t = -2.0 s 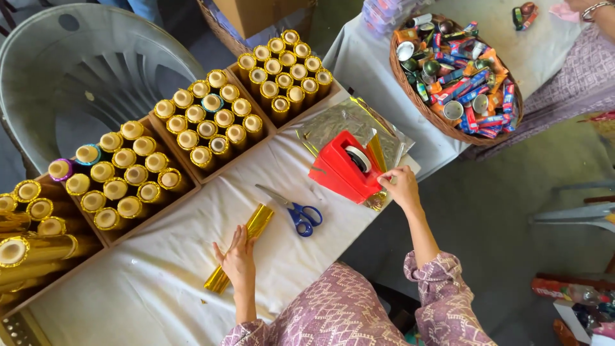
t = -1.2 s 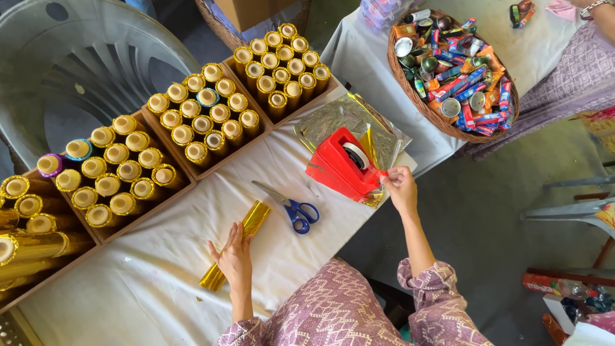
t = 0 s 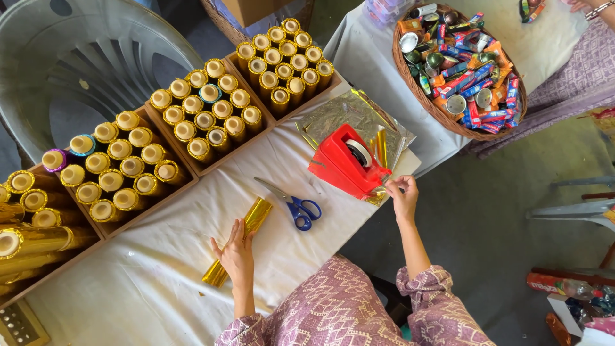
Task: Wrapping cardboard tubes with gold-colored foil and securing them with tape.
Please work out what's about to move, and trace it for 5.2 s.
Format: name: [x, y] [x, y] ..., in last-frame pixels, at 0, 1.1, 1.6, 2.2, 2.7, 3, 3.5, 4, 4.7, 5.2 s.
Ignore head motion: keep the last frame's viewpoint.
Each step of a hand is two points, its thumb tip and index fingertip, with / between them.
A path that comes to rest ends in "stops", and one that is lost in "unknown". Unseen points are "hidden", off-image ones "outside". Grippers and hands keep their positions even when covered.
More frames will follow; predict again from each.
piece of clear tape: [388, 181] [389, 181] [389, 180] [350, 205] [312, 229] [261, 226] [251, 228] [251, 229] [247, 232] hidden
left hand: [251, 232]/[241, 220] [250, 232]/[241, 219] [252, 232]/[241, 220] [250, 233]/[240, 222] [251, 240]/[239, 228] [252, 240]/[227, 224] [255, 236]/[223, 228] [252, 238]/[224, 228] [250, 235]/[222, 224] [253, 238]/[219, 224]
right hand: [390, 181]/[397, 180] [388, 181]/[396, 180] [388, 180]/[397, 179] [393, 210]/[402, 203] [314, 229]/[311, 224] [264, 234]/[262, 216] [249, 228]/[257, 222] [247, 230]/[258, 224] [246, 231]/[257, 225] [258, 231]/[271, 226]

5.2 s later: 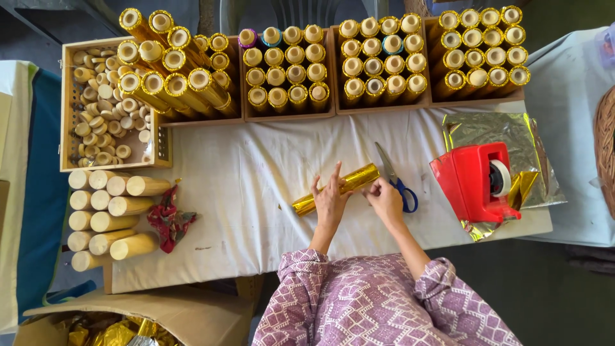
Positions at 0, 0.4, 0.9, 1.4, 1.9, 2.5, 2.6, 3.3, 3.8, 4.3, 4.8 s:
gold foil-wrapped tube: [336, 188] [337, 189] [336, 191] [336, 192] [334, 196] [331, 176] [346, 170] [352, 174] [353, 167] [354, 174] [354, 187]
left hand: [352, 193]/[338, 163] [351, 192]/[338, 163] [352, 192]/[345, 171] [350, 190]/[346, 177] [350, 193]/[344, 180] [310, 199]/[297, 187] [297, 199]/[280, 191] [322, 191]/[336, 194] [329, 195]/[335, 196] [311, 195]/[319, 189] [307, 199]/[310, 192]
right hand: [360, 190]/[373, 193] [365, 203]/[356, 182] [366, 206]/[377, 174] [370, 235]/[363, 215] [399, 170]/[418, 145] [343, 193]/[347, 169] [344, 187]/[353, 167] [345, 194]/[350, 173] [344, 194]/[351, 175] [342, 190]/[353, 170] [340, 200]/[353, 177]

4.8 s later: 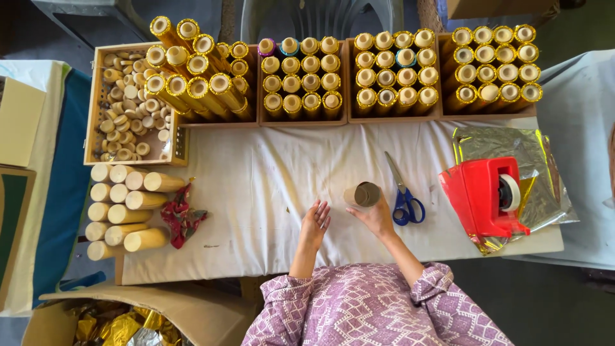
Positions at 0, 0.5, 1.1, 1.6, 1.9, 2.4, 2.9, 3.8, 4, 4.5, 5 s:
blue-handled scissors: [403, 190] [403, 190] [415, 211] [429, 228] [426, 229] [417, 223] [398, 212] [395, 208] [395, 208] [397, 208] [401, 211]
left hand: [315, 206]/[319, 199] [330, 203]/[330, 191] [342, 208]/[341, 167] [373, 218]/[390, 164] [359, 216]/[375, 161] [368, 209]/[392, 175] [379, 197]/[378, 195] [381, 198]/[379, 195] [381, 198]/[379, 196] [383, 196]/[380, 196] [388, 195]/[385, 192]
right hand: [348, 209]/[362, 187] [364, 213]/[373, 191] [415, 234]/[430, 215] [430, 251]/[445, 240] [431, 253]/[444, 238] [411, 253]/[441, 227] [397, 245]/[422, 211] [411, 228]/[419, 211] [412, 226]/[420, 213] [421, 225]/[421, 212] [422, 220]/[423, 212]

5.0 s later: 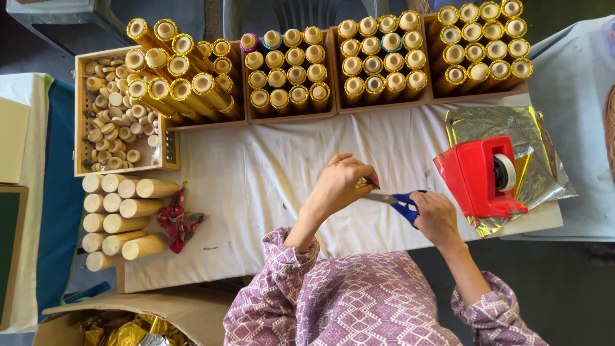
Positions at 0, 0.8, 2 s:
blue-handled scissors: [394, 200] [418, 186] hidden
gold foil offcut: [367, 182] [251, 231] outside
left hand: [374, 186]/[371, 184] [237, 240]/[229, 234] outside
right hand: [414, 208]/[414, 200] [412, 195]/[419, 186] [400, 192]/[403, 181]

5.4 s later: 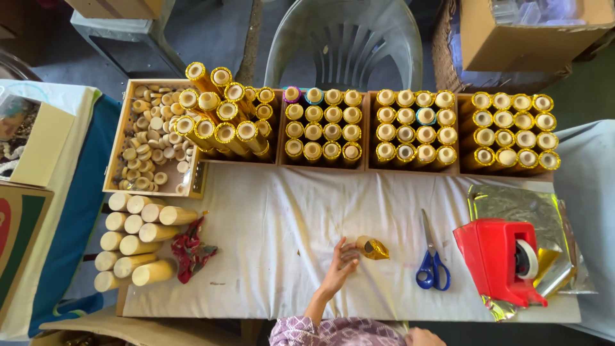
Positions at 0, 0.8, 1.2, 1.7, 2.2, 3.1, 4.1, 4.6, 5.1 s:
left hand: [358, 261]/[345, 236] [348, 239]/[353, 234] [357, 239]/[359, 231] [368, 241]/[363, 234] [370, 245]/[370, 240] [370, 245]/[360, 233] stops
right hand: [404, 337]/[407, 336] [398, 244]/[393, 239] [391, 248]/[388, 236] [388, 247]/[385, 235] [386, 249]/[386, 243] [377, 251]/[378, 243] [379, 251]/[380, 237] [375, 241]/[379, 238] [376, 238]/[371, 227]

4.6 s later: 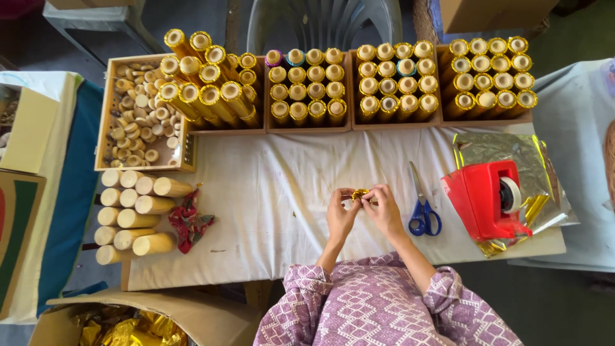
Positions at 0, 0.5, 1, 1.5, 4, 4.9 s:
gold foil-wrapped tube: [358, 196] [359, 198] [357, 198] [356, 199] [367, 209] [360, 191]
left hand: [358, 198]/[351, 191] [355, 198]/[349, 191] [354, 198]/[348, 191] [352, 200]/[346, 193] [170, 142]/[163, 145] [341, 195]/[339, 182]
right hand: [361, 199]/[365, 195] [362, 196]/[358, 188] [361, 195]/[358, 187] [361, 199]/[357, 190] [372, 207]/[372, 199] [373, 184]/[368, 178]

